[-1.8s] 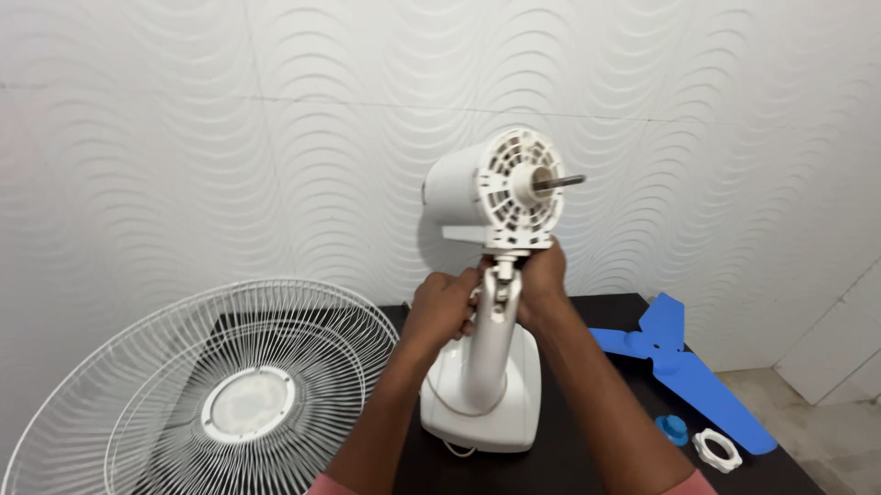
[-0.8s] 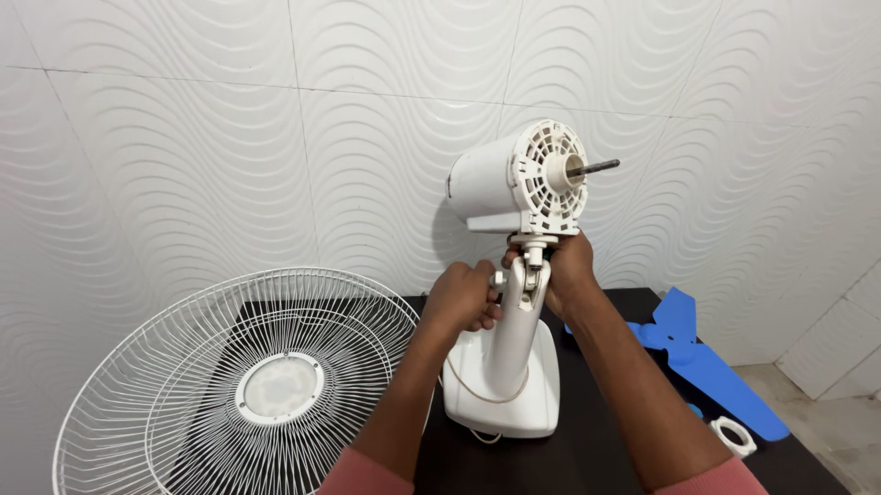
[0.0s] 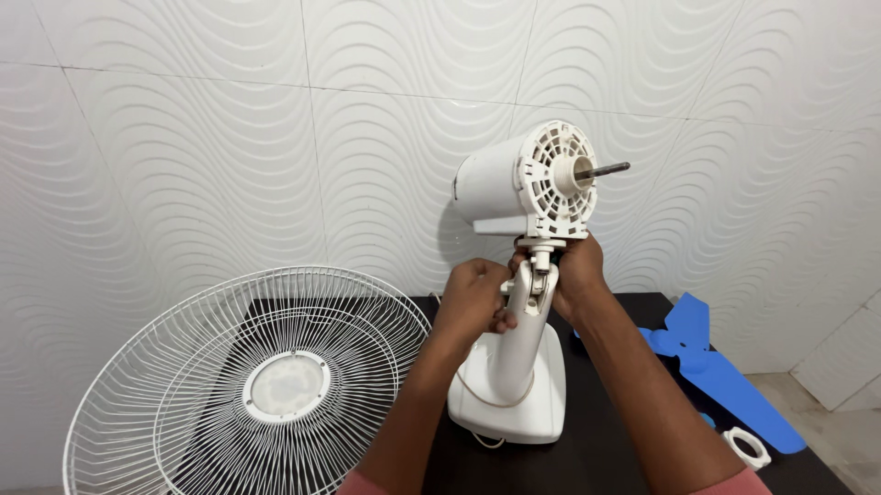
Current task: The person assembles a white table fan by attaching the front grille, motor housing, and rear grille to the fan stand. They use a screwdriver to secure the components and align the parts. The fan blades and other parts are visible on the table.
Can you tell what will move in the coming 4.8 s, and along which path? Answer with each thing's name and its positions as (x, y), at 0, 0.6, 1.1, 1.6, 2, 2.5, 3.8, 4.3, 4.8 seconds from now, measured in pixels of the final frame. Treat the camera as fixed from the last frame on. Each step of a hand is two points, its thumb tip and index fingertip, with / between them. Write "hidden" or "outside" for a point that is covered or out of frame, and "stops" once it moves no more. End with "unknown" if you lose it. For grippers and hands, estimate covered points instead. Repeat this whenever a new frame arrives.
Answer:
white wing-knob bolt: (507, 287) (509, 290) (513, 290) (518, 292) (515, 293) (515, 291) (620, 438) hidden hidden
left hand: (503, 266)/(511, 279) (503, 265)/(503, 298) (509, 283)/(509, 282) (517, 302)/(516, 278) (510, 274)/(500, 264) (508, 279)/(513, 284) (622, 448)/(613, 436) (625, 451)/(613, 435) (598, 266)/(472, 216)

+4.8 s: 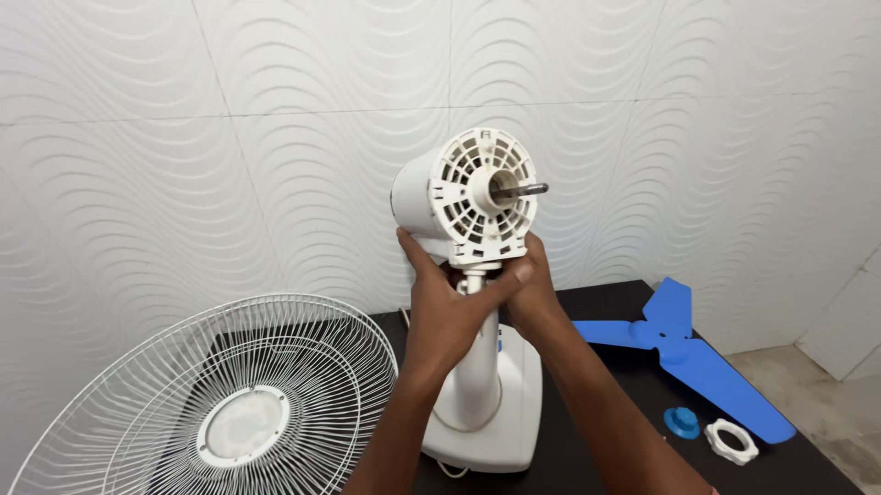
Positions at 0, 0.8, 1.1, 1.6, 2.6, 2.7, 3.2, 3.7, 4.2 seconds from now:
white fan motor housing: (465, 195) (486, 196) (521, 217) (519, 237) (542, 224) (541, 219) (529, 210) (514, 211) (510, 233)
green screwdriver: hidden (558, 312) (546, 347) (578, 327) (572, 261) (568, 259) (576, 241) (576, 226) (584, 222)
left hand: (520, 272)/(403, 230) (496, 256)/(480, 233) (502, 253)/(502, 252) (502, 251)/(495, 276) (464, 289)/(465, 275) (475, 302)/(472, 284) (489, 287)/(470, 268) (479, 284)/(462, 290) (508, 279)/(456, 295)
right hand: (498, 235)/(483, 229) (539, 321)/(539, 309) (533, 337)/(528, 335) (553, 313)/(567, 328) (518, 283)/(557, 209) (517, 282)/(554, 211) (511, 277)/(556, 200) (516, 274)/(559, 208) (530, 268)/(566, 224)

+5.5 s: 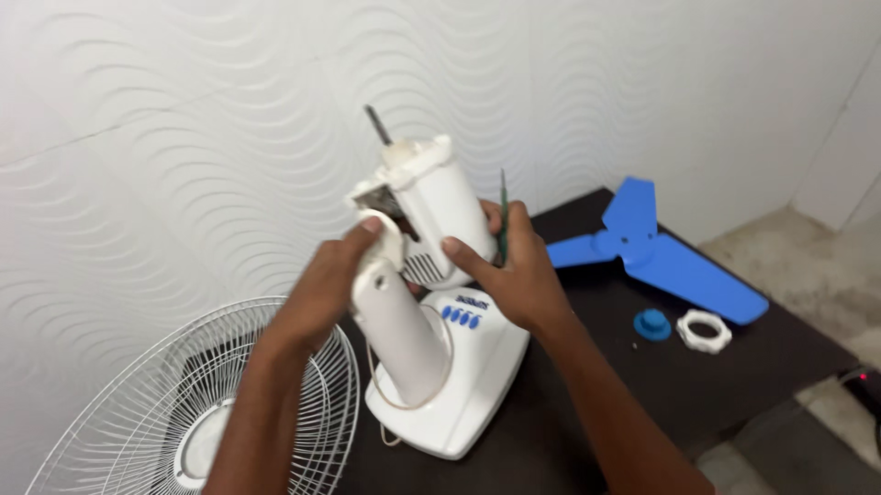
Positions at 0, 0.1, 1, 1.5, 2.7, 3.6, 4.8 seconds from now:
white fan motor housing: (429, 213) (423, 208) (431, 208) (419, 221) (370, 173) (361, 211) (346, 202)
white fan stand with base: (427, 362) (431, 357) (413, 358) (385, 385) (375, 397) stops
green screwdriver: (502, 224) (500, 233) (414, 294) (393, 306) (405, 317) (418, 311) (438, 292)
left hand: (373, 219)/(406, 268) (360, 219)/(395, 252) (361, 216)/(383, 267) (417, 265)/(404, 278) (384, 243)/(371, 233) (384, 280)/(388, 276) (369, 273)/(367, 262)
right hand: (446, 242)/(487, 228) (445, 246)/(484, 225) (408, 298)/(408, 295) (393, 316)/(397, 313) (385, 318)/(393, 312) (404, 315)/(400, 306) (386, 318)/(424, 305)

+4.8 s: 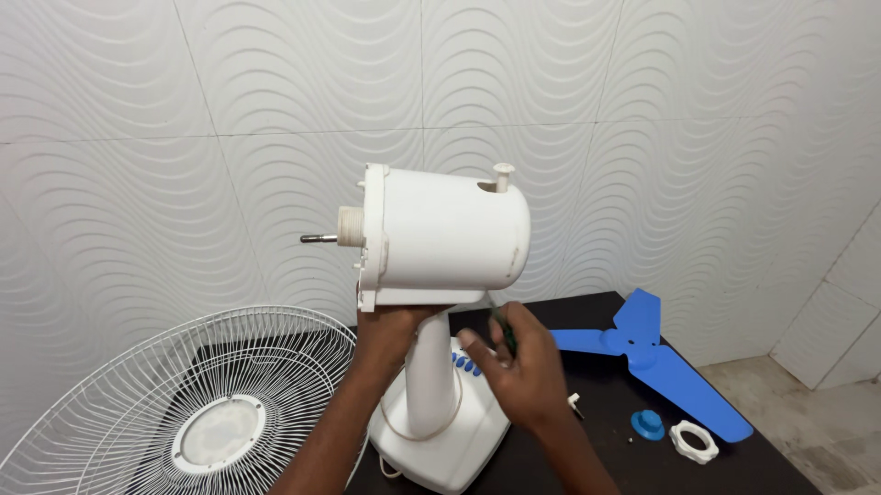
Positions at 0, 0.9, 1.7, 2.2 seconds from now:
white fan motor housing: (440, 234) (406, 195) (290, 323) (292, 374)
green screwdriver: (504, 327) (463, 336) (480, 329) (481, 328)
left hand: (447, 297)/(442, 288) (425, 273)/(409, 248) (309, 376)/(295, 375) (302, 413)/(291, 414)
right hand: (455, 339)/(487, 336) (405, 368)/(434, 321) (433, 365)/(467, 329) (435, 361)/(465, 325)

